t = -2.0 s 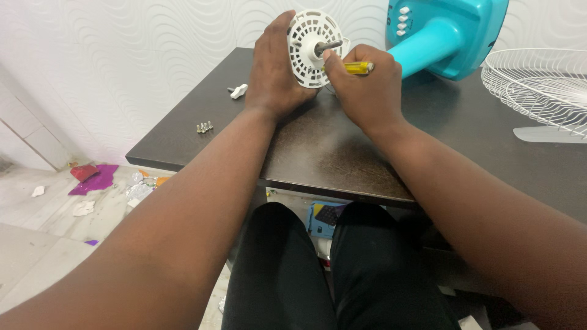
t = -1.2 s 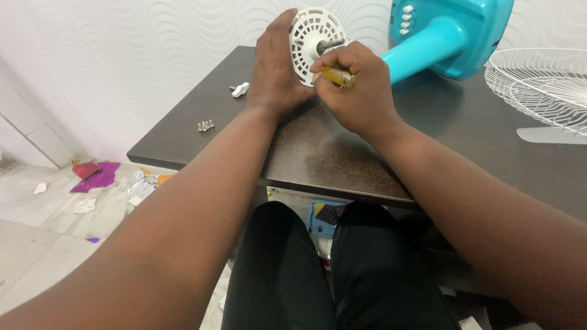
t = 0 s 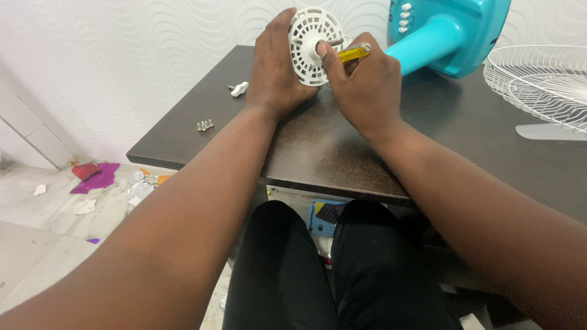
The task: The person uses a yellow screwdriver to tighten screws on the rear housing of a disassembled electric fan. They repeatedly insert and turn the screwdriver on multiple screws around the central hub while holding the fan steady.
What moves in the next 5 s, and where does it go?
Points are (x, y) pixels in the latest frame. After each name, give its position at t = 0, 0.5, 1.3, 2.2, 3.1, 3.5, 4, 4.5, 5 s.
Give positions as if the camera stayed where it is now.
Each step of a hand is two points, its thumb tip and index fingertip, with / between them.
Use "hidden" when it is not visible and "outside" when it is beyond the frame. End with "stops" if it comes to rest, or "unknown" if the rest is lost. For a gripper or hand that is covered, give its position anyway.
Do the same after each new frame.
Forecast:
yellow screwdriver: (344, 57) (334, 62) (339, 57) (332, 62) (337, 59) (339, 58) (331, 64) (343, 64) (328, 76)
right hand: (321, 48)/(343, 65) (322, 65)/(329, 56) (317, 61)/(339, 52) (313, 65)/(326, 61) (326, 61)/(336, 56) (322, 53)/(336, 57) (320, 68)/(329, 60) (321, 54)/(323, 63) (319, 80)/(316, 72)

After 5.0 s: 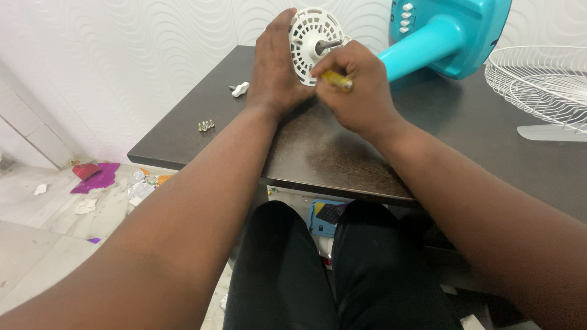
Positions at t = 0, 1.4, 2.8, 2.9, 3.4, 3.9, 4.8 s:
yellow screwdriver: (330, 77) (336, 65) (340, 69) (339, 69) (334, 68) (332, 74) (331, 77)
right hand: (321, 81)/(317, 73) (326, 71)/(322, 65) (318, 61)/(345, 77) (316, 63)/(343, 76) (318, 67)/(333, 64) (327, 79)/(321, 71) (327, 83)/(316, 74)

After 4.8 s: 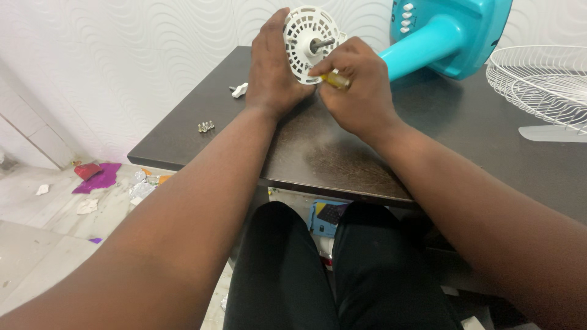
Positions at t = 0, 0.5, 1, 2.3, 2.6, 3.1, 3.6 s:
yellow screwdriver: (329, 78) (340, 64) (341, 59) (348, 83) (344, 60) (342, 66) (334, 59)
right hand: (326, 84)/(315, 75) (327, 67)/(334, 63) (320, 58)/(336, 55) (355, 31)/(341, 71) (325, 46)/(337, 56) (329, 58)/(338, 59) (321, 61)/(334, 50)

